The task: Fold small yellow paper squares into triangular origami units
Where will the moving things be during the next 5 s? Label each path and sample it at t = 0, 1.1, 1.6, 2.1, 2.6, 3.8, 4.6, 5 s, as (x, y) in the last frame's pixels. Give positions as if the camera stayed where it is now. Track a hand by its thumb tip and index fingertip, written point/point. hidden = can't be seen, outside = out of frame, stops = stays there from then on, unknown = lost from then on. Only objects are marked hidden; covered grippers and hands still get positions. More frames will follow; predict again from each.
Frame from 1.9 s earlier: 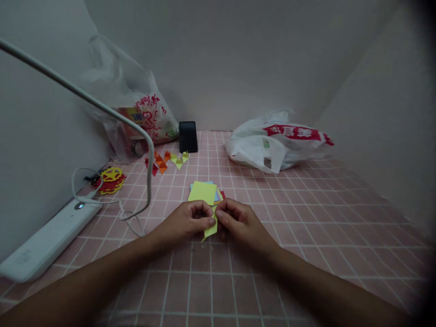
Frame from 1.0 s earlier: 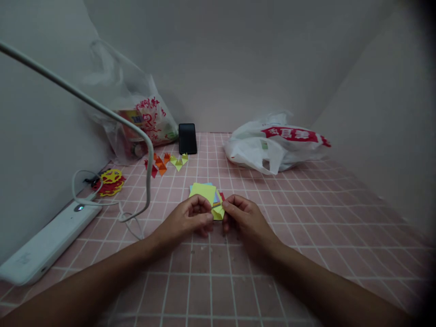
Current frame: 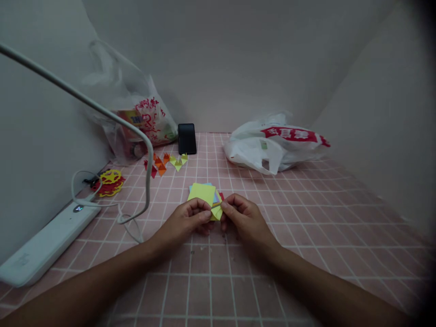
left hand: (216, 213)/(210, 212) (213, 207)/(211, 211) (214, 213)/(207, 216) (213, 211)/(208, 214) (217, 215)/(210, 216) (216, 214)/(213, 212) (216, 221)/(210, 226) (219, 227)/(212, 231)
right hand: (218, 202)/(224, 211) (213, 211)/(219, 218) (216, 206)/(216, 212) (215, 212)/(217, 212) (211, 216)/(217, 219) stops

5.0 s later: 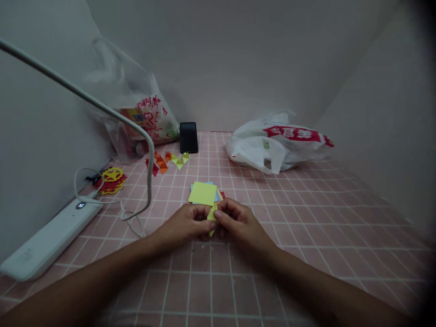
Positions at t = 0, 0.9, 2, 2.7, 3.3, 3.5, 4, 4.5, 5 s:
folded yellow origami paper: (213, 218) (218, 210) stops
left hand: (220, 226)/(214, 230) (216, 216)/(213, 225) (213, 214)/(214, 208) (213, 215)/(209, 214) (211, 212)/(207, 216) (210, 212)/(206, 217) (213, 216)/(213, 217) (212, 216)/(212, 220) (212, 219)/(209, 220)
right hand: (213, 212)/(220, 218) (223, 199)/(227, 209) (217, 211)/(218, 212) (218, 209)/(221, 211) (220, 210)/(221, 208) (222, 209)/(225, 209) (224, 214)/(225, 218) (219, 217)/(218, 220) (221, 217)/(218, 221)

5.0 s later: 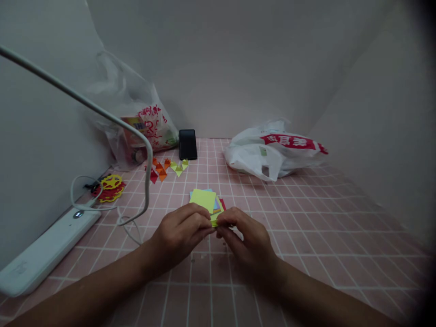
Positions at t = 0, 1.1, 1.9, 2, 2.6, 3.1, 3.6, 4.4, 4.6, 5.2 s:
left hand: (212, 228)/(209, 230) (213, 228)/(207, 230) (212, 223)/(213, 224) (214, 225)/(215, 223) (210, 222)/(211, 216) (210, 221)/(212, 218) (209, 219)/(207, 212) (207, 219)/(207, 222) stops
right hand: (220, 226)/(218, 230) (220, 226)/(220, 230) (217, 222)/(219, 228) (220, 221)/(222, 227) (220, 215)/(224, 224) (221, 215)/(223, 222) (220, 215)/(223, 221) (215, 222)/(219, 229) stops

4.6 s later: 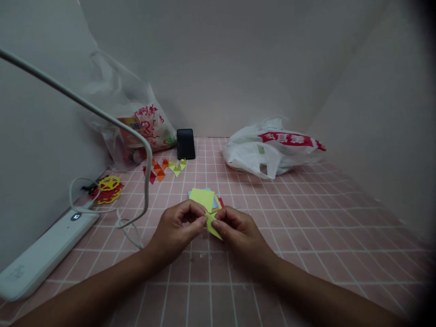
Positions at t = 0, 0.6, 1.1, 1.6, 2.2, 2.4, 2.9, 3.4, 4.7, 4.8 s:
folded yellow origami paper: (212, 225) (210, 226) (209, 229) (211, 229) (213, 223) (213, 221) (214, 222) (213, 223) (214, 214) (214, 214)
left hand: (205, 218)/(204, 222) (206, 219)/(204, 221) (208, 221)/(205, 222) (208, 220)/(206, 213) (208, 219)/(211, 218) (207, 218)/(206, 225) (210, 223)/(209, 230) (213, 227)/(213, 227) (209, 216)/(207, 231) (210, 217)/(208, 231)

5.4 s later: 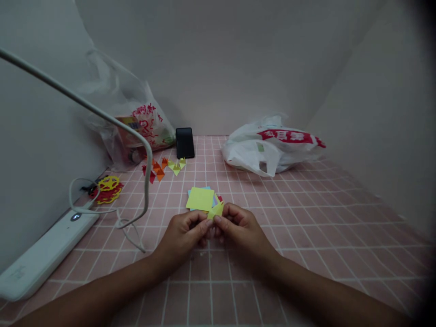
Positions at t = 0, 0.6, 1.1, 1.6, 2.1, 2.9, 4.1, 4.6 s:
left hand: (214, 222)/(210, 234) (218, 225)/(211, 237) (216, 224)/(207, 233) (213, 219)/(206, 230) (213, 221)/(205, 231) (217, 223)/(209, 236) (217, 228)/(215, 232) (208, 217)/(208, 211)
right hand: (212, 216)/(219, 223) (216, 214)/(219, 225) (223, 200)/(227, 221) (221, 204)/(222, 213) (226, 197)/(229, 210) (220, 205)/(226, 226) (216, 212)/(217, 220) (216, 212)/(218, 218)

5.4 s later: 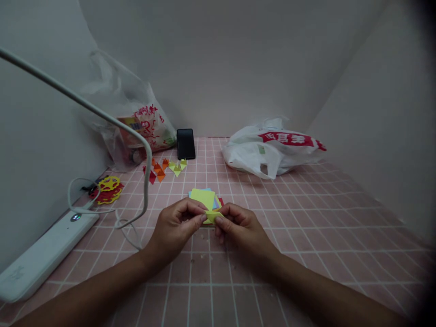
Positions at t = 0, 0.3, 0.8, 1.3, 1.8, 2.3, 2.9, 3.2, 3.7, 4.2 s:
left hand: (206, 216)/(204, 217) (204, 216)/(203, 220) (205, 218)/(203, 220) (209, 220)/(202, 213) (210, 223)/(199, 215) (209, 222)/(198, 215) (211, 224)/(208, 229) (209, 217)/(206, 225) (207, 217)/(207, 223) (206, 220)/(209, 223)
right hand: (214, 217)/(218, 223) (212, 219)/(218, 227) (210, 226)/(213, 222) (210, 225)/(209, 227) (214, 222)/(220, 236) (212, 223)/(218, 234) (215, 217)/(219, 235) (214, 220)/(218, 219) (216, 220)/(218, 219) (217, 221)/(218, 226)

